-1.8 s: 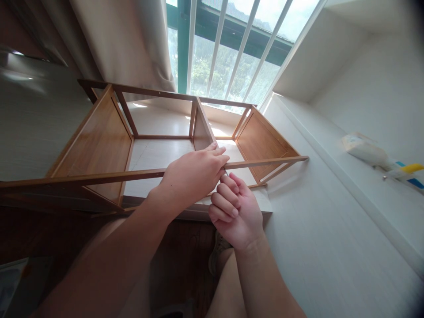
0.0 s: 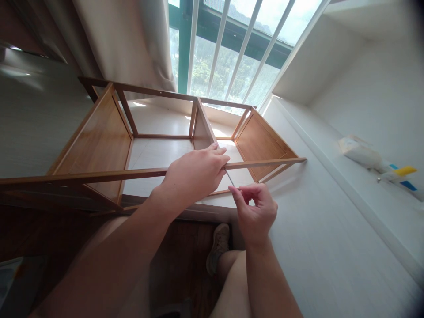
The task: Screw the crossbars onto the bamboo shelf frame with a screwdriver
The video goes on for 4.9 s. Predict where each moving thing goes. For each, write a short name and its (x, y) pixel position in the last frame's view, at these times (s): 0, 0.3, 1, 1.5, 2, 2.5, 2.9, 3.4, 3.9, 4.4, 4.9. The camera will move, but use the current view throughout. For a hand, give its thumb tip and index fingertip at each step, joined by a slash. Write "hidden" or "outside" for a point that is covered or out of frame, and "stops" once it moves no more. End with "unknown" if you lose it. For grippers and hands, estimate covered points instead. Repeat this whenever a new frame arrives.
right hand: (232, 189)/(240, 193) (231, 189)/(237, 197) (234, 185)/(230, 196) (229, 191)/(227, 197) (232, 188)/(230, 205) (233, 189)/(228, 209) (232, 186)/(229, 204) (230, 186)/(228, 202) (230, 184)/(227, 197) (232, 182)/(234, 202) (234, 189)/(236, 210)

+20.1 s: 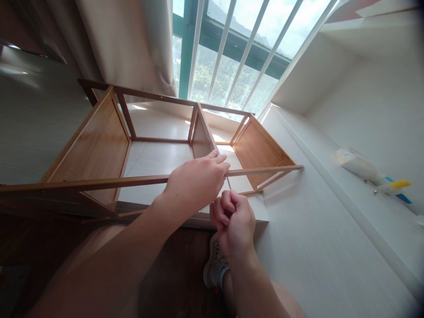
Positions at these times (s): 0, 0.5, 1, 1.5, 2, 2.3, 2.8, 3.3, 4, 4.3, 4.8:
right hand: (229, 192)/(233, 214) (228, 190)/(229, 211) (228, 191)/(232, 210) (230, 191)/(236, 211) (229, 190)/(231, 212) (239, 194)/(245, 217) (228, 191)/(232, 212) (229, 189)/(230, 210) (228, 189)/(227, 205) (226, 184)/(225, 203) (227, 191)/(237, 204)

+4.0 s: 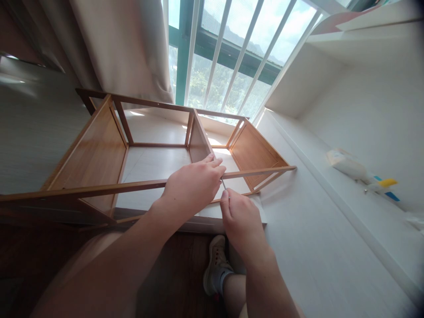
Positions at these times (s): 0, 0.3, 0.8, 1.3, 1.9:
right hand: (224, 192)/(224, 208) (222, 187)/(222, 206) (223, 194)/(233, 207) (227, 195)/(229, 210) (231, 191)/(225, 211)

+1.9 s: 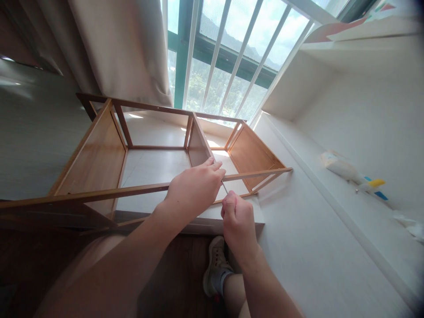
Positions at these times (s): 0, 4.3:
left hand: (217, 181)/(224, 178) (355, 185)/(354, 185)

